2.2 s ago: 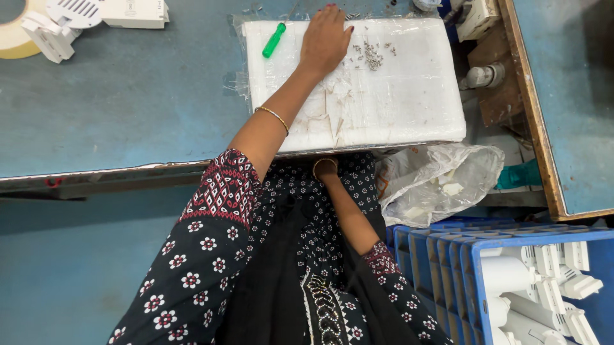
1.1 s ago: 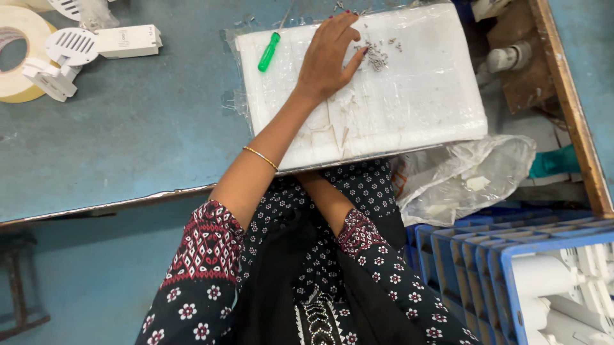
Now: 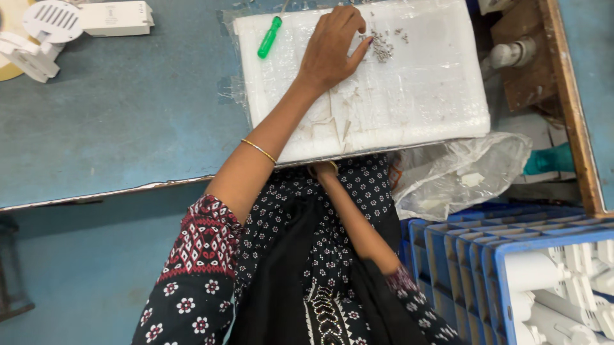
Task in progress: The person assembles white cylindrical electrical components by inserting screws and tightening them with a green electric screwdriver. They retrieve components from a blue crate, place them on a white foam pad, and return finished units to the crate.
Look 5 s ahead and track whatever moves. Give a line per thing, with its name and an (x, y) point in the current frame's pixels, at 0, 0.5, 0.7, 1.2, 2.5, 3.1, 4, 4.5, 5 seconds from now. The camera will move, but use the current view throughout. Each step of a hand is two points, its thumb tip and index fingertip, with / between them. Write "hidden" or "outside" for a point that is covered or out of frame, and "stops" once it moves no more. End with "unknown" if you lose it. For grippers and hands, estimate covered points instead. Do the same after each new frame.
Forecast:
white cylindrical light fixture: hidden outside outside outside outside (366, 110) (325, 98) (347, 64) (338, 59)
small orange piece: hidden (372, 214) outside hidden hidden hidden hidden hidden hidden
left hand: (371, 38)/(361, 29) (348, 36)/(353, 26) (395, 51)/(410, 46) outside outside (372, 157)/(364, 95) (319, 87)/(289, 22) (346, 57)/(337, 19) (346, 64)/(319, 21)
right hand: (303, 134)/(305, 121) (377, 221)/(377, 216) outside (512, 310)/(503, 301) (371, 175)/(384, 158) (389, 212)/(380, 198) (353, 86)/(347, 36) (424, 18)/outside unknown

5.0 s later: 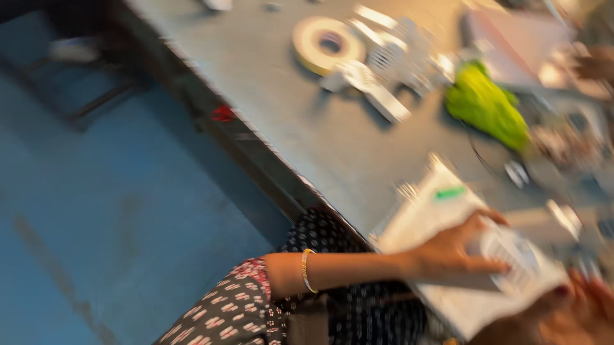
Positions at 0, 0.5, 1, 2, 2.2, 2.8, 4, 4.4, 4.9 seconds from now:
white cylindrical light fixture: (494, 261) (460, 279) (467, 272) (461, 269) (456, 266) (454, 267) (458, 266) stops
small metal screw: hidden hidden hidden hidden hidden hidden hidden (516, 252) (534, 281)
left hand: (503, 272)/(500, 229) (458, 287)/(463, 232) (465, 280)/(466, 227) (469, 264)/(465, 219) (467, 263)/(466, 216) (461, 262)/(464, 215) (464, 261)/(467, 216) (463, 262)/(468, 218) (473, 265)/(472, 221)

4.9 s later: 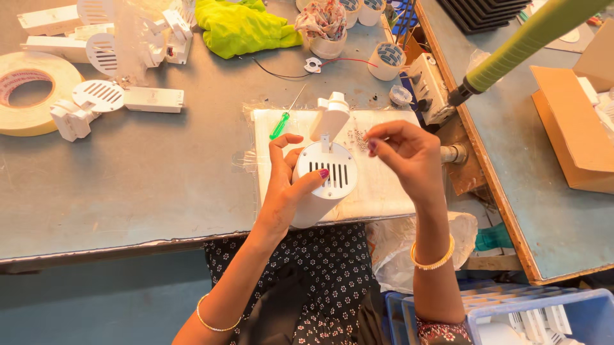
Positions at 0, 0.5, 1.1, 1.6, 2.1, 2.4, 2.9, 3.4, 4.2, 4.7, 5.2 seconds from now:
small metal screw: (366, 141) (351, 154) (349, 155) (348, 158) (350, 157) stops
small metal screw: hidden hidden hidden hidden hidden (342, 87) (337, 192) stops
right hand: (374, 142)/(373, 133) (356, 161)/(355, 152) (360, 170)/(352, 158) (355, 98)/(352, 92) (332, 105)/(332, 99) (341, 88)/(341, 83) (343, 200)/(342, 188) (343, 205)/(339, 193) (343, 213)/(341, 203) (360, 101)/(357, 95) (329, 100)/(337, 100)

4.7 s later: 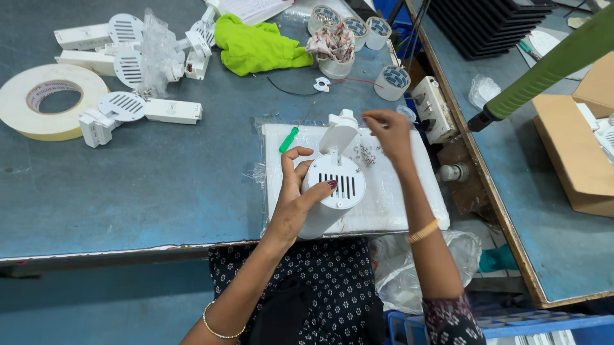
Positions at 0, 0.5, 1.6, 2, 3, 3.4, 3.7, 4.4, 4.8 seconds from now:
green electric screwdriver: (545, 71) (545, 71) (545, 71) (545, 71) (545, 71) (533, 72) (535, 103) (425, 44) (421, 45)
left hand: (330, 187)/(308, 151) (330, 187)/(308, 151) (339, 186)/(316, 151) (339, 186)/(317, 151) (338, 185)/(332, 150) (334, 184)/(341, 154) (332, 183)/(341, 153) stops
right hand: (366, 119)/(363, 114) (336, 118)/(344, 117) (326, 168)/(324, 162) (331, 170)/(327, 162) (384, 143)/(375, 135) (500, 75)/(532, 62) (531, 76)/(536, 81) (402, 39)/(413, 36) (400, 45)/(407, 44)

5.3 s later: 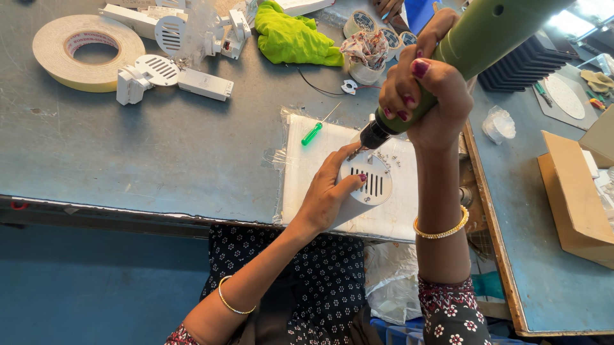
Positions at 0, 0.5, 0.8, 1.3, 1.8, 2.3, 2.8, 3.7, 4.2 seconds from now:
green electric screwdriver: (465, 50) (462, 56) (483, 108) (488, 133) (485, 141) (498, 146) (476, 131) (462, 137) (460, 138)
left hand: (358, 180)/(361, 144) (357, 178)/(362, 144) (358, 176)/(368, 144) (362, 172)/(370, 145) (378, 171)/(375, 146) (371, 174)/(369, 151) (371, 177)/(370, 153) (377, 180)/(375, 156) (379, 178)/(376, 156)
right hand: (428, 68)/(430, 60) (430, 54)/(430, 46) (543, 69)/(506, 92) (535, 118)/(512, 128) (534, 128)/(511, 139) (536, 121)/(508, 133) (526, 107)/(498, 120) (516, 116)/(488, 130) (513, 116)/(486, 129)

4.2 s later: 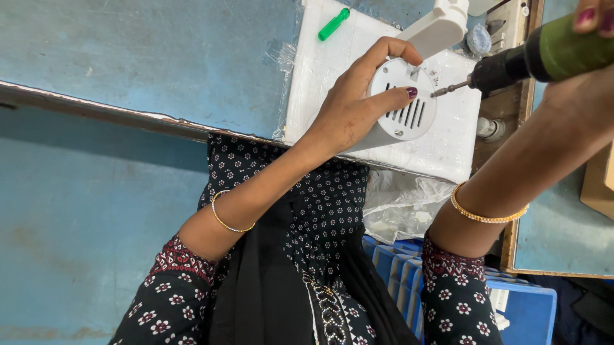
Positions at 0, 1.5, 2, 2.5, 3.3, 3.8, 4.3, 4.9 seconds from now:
green electric screwdriver: (561, 48) (551, 83) (527, 95) (519, 97) outside outside outside outside
small metal screw: (399, 132) (401, 119) (401, 126) (399, 124) (399, 119) (404, 122) (404, 123) hidden
small metal screw: (386, 70) (387, 58) (388, 66) (389, 63) (391, 58) (391, 60) (393, 62) hidden
left hand: (411, 98)/(415, 66) (410, 88)/(415, 56) (411, 92)/(413, 62) (406, 90)/(411, 61) (407, 83)/(421, 53) (408, 85)/(422, 57) (411, 87)/(422, 58) (404, 82)/(416, 55)
right hand: outside/(589, 41) outside/(582, 53) outside/(568, 65) outside/(564, 67) outside outside outside outside

